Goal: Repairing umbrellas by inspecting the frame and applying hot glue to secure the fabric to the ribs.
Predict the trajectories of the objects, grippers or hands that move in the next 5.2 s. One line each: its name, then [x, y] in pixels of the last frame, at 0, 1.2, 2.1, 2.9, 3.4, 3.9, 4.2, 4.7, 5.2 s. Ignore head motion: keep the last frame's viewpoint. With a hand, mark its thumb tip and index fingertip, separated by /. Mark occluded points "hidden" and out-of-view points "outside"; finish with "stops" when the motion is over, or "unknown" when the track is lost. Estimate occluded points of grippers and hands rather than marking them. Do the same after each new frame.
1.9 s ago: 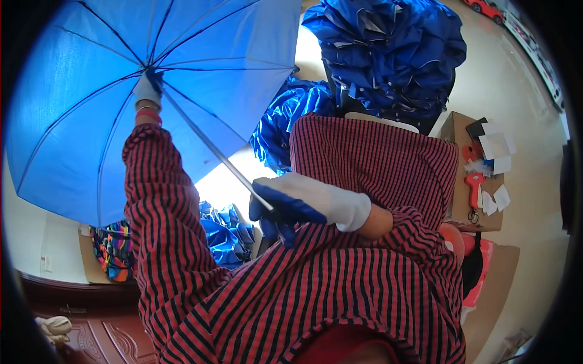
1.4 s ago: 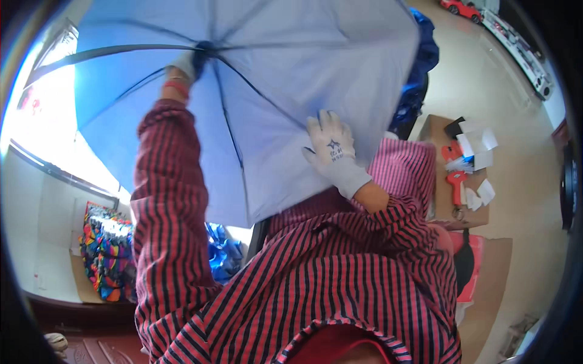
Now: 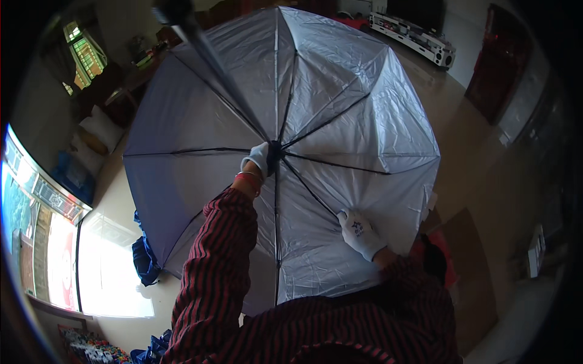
open blue umbrella with silver lining: [278, 150] [273, 152] [270, 152] [255, 149] [253, 150] [255, 150] [259, 151] stops
red gun-shaped tool: hidden hidden hidden hidden hidden [442, 202] [465, 192] [329, 211] [317, 206]
left hand: [279, 157]/[279, 154] [281, 259]/[265, 244] [286, 259]/[273, 244] [274, 256]/[265, 243] [270, 256]/[263, 242] [275, 256]/[263, 240] [276, 255]/[266, 243] [278, 245]/[270, 241] [274, 217]/[269, 217]
right hand: [347, 224]/[344, 218] [339, 210]/[345, 196] [367, 148]/[370, 141] [413, 213]/[416, 210] [394, 215]/[399, 206] [434, 209]/[434, 204] [454, 190]/[452, 179] [302, 206]/[300, 211] [284, 216]/[284, 217]

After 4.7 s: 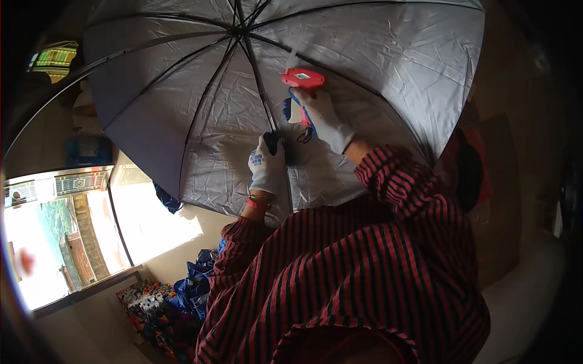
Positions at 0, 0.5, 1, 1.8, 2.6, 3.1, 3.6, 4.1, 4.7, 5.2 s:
open blue umbrella with silver lining: [239, 32] [238, 31] [237, 33] [236, 34] [251, 57] [251, 67] [257, 65] [245, 59] [230, 58] [235, 28]
red gun-shaped tool: [303, 84] [285, 93] [282, 95] [287, 89] [299, 99] [302, 161] [304, 160] [301, 159] [298, 104] [312, 93]
left hand: [279, 139]/[271, 135] [267, 105]/[264, 107] [263, 106]/[264, 106] [263, 105]/[263, 105] [267, 106]/[264, 105] [274, 137]/[267, 132] [278, 134]/[268, 131] [275, 136]/[270, 135] [204, 118]/[196, 112] [295, 150]/[271, 127]
right hand: [296, 86]/[297, 92] [277, 102]/[279, 103] [275, 102]/[279, 107] [283, 91]/[273, 94] [289, 107]/[292, 115] [292, 168]/[296, 172] [292, 167]/[295, 170] [293, 161]/[294, 167] [284, 114]/[286, 119] [305, 101]/[308, 105]

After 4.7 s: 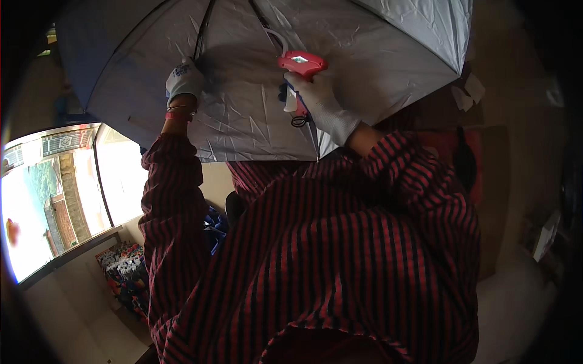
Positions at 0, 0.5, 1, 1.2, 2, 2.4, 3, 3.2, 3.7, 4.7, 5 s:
open blue umbrella with silver lining: [237, 14] outside outside outside outside outside outside [252, 9] [257, 16] [261, 9] [259, 10]
red gun-shaped tool: [302, 67] [320, 57] [317, 59] [307, 54] [295, 47] [295, 43] [295, 39] [304, 64] [301, 120] [307, 115] [306, 113]
left hand: [200, 72]/[191, 66] [291, 116]/[269, 88] [272, 114]/[255, 90] [277, 111]/[262, 89] [268, 56]/[266, 54] [267, 57]/[267, 54] [267, 57]/[266, 53] [267, 59]/[265, 58] [275, 91]/[269, 85] [275, 88]/[273, 90] [275, 86]/[272, 89]
right hand: [286, 75]/[287, 80] [311, 64]/[313, 69] [306, 69]/[308, 69] [297, 62]/[299, 71] [284, 55]/[282, 57] [285, 47]/[281, 50] [278, 46]/[279, 48] [290, 72]/[289, 79] [287, 128]/[290, 133] [296, 119]/[293, 122] [295, 116]/[289, 122]

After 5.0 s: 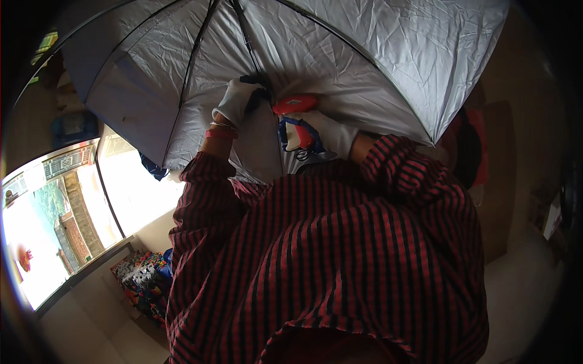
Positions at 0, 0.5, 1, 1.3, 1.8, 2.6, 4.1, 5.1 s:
open blue umbrella with silver lining: [237, 14] [218, 2] outside outside outside outside [233, 14] [239, 4]
red gun-shaped tool: [295, 108] [285, 91] [288, 32] [277, 38] [275, 38] [278, 36] [296, 108] [301, 104]
left hand: [263, 85]/[261, 88] [225, 73]/[214, 69] [221, 60]/[205, 53] [255, 49]/[249, 48] [258, 49]/[251, 47] [254, 49]/[247, 48] [272, 89]/[263, 85] [270, 84]/[266, 88]
right hand: [284, 112]/[280, 118] [275, 99]/[277, 99] [271, 42]/[275, 51] [265, 47]/[270, 58] [265, 48]/[270, 54] [267, 42]/[267, 44] [284, 118]/[288, 123] [290, 113]/[294, 112]

